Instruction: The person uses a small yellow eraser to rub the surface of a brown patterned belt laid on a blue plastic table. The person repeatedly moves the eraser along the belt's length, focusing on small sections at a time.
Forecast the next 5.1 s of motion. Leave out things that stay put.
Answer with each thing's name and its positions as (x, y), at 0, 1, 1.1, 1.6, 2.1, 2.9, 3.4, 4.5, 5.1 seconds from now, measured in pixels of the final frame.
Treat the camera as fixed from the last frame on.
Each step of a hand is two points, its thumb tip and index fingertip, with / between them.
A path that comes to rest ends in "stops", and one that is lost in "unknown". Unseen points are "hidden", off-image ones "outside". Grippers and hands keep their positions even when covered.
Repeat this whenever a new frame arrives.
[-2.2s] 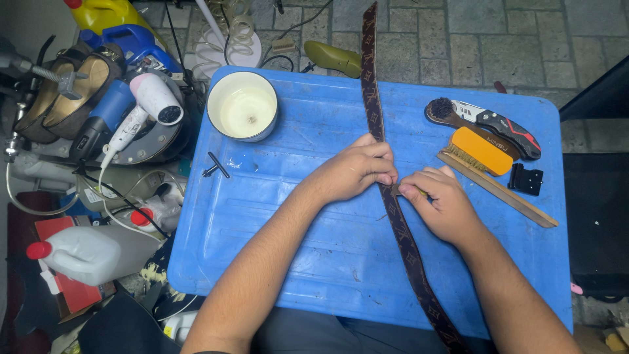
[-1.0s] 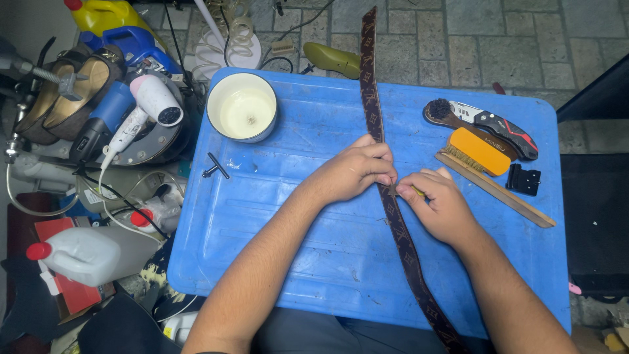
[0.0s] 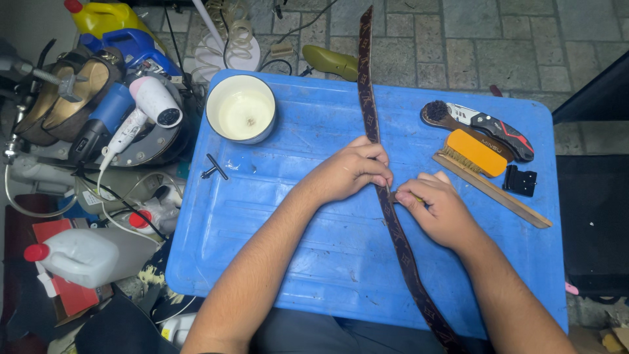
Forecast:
brown patterned belt: (386, 203) (388, 202) (388, 202) (390, 202) (389, 203) (380, 194) (367, 200) (369, 195) (369, 195)
small yellow tool with metal blade: (413, 198) (416, 199) (416, 200) (417, 199) (418, 200) (413, 260) (389, 215) (396, 206) (395, 207)
left hand: (385, 187)/(389, 180) (388, 186)/(392, 180) (389, 186)/(392, 180) (391, 187)/(394, 181) (390, 186)/(394, 180) (379, 170)/(382, 168) (371, 187)/(379, 183) (372, 184)/(377, 179) (374, 180)/(378, 176)
right hand: (399, 198)/(399, 199) (402, 198)/(404, 198) (402, 199)/(404, 200) (406, 197)/(407, 198) (404, 198)/(407, 198) (380, 267)/(397, 258) (392, 223)/(382, 214) (386, 205)/(392, 203) (385, 205)/(391, 204)

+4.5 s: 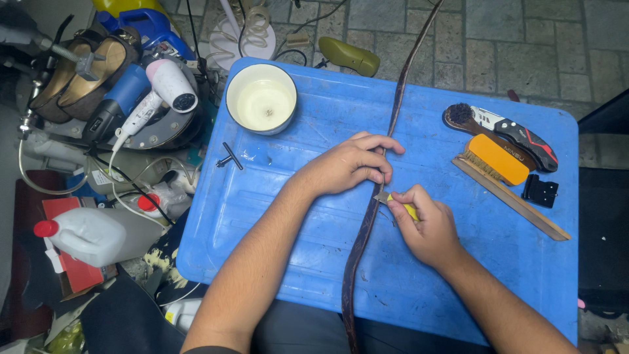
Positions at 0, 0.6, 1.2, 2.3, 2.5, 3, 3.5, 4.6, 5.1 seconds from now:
small yellow tool with metal blade: (403, 206) (403, 208) (392, 225) (403, 203) (397, 217) (395, 222) (391, 225) (404, 201) (389, 225)
right hand: (393, 205)/(399, 204) (392, 206)/(398, 204) (381, 223)/(391, 222) (390, 202)/(399, 202) (385, 214)/(393, 214) (384, 221)/(392, 221) (381, 222)/(389, 221) (393, 198)/(401, 198) (378, 219)/(386, 219)

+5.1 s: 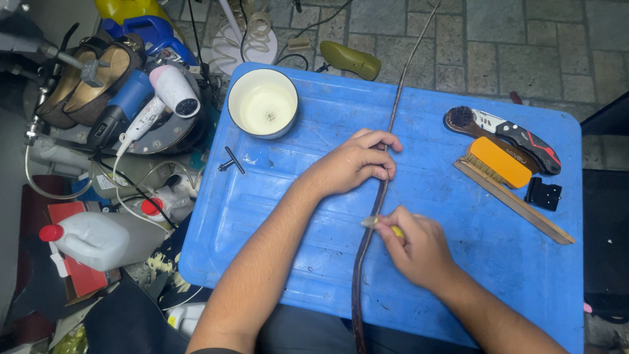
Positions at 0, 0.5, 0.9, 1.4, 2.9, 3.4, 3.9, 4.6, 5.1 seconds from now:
small yellow tool with metal blade: (391, 228) (403, 214) (393, 228) (401, 224) (410, 220) (411, 207) (414, 211) (411, 203) (410, 207)
left hand: (386, 178)/(390, 174) (386, 178)/(391, 173) (385, 176)/(390, 173) (385, 176)/(390, 171) (388, 175)/(392, 168) (382, 191)/(400, 168) (385, 209)/(393, 192) (383, 193)/(388, 179) (384, 193)/(388, 181)
right hand: (380, 222)/(388, 222) (388, 217)/(398, 218) (386, 224)/(394, 224) (391, 216)/(399, 217) (398, 217)/(401, 209) (382, 232)/(411, 191) (409, 209)/(405, 204) (400, 201)/(403, 197) (398, 209)/(407, 207)

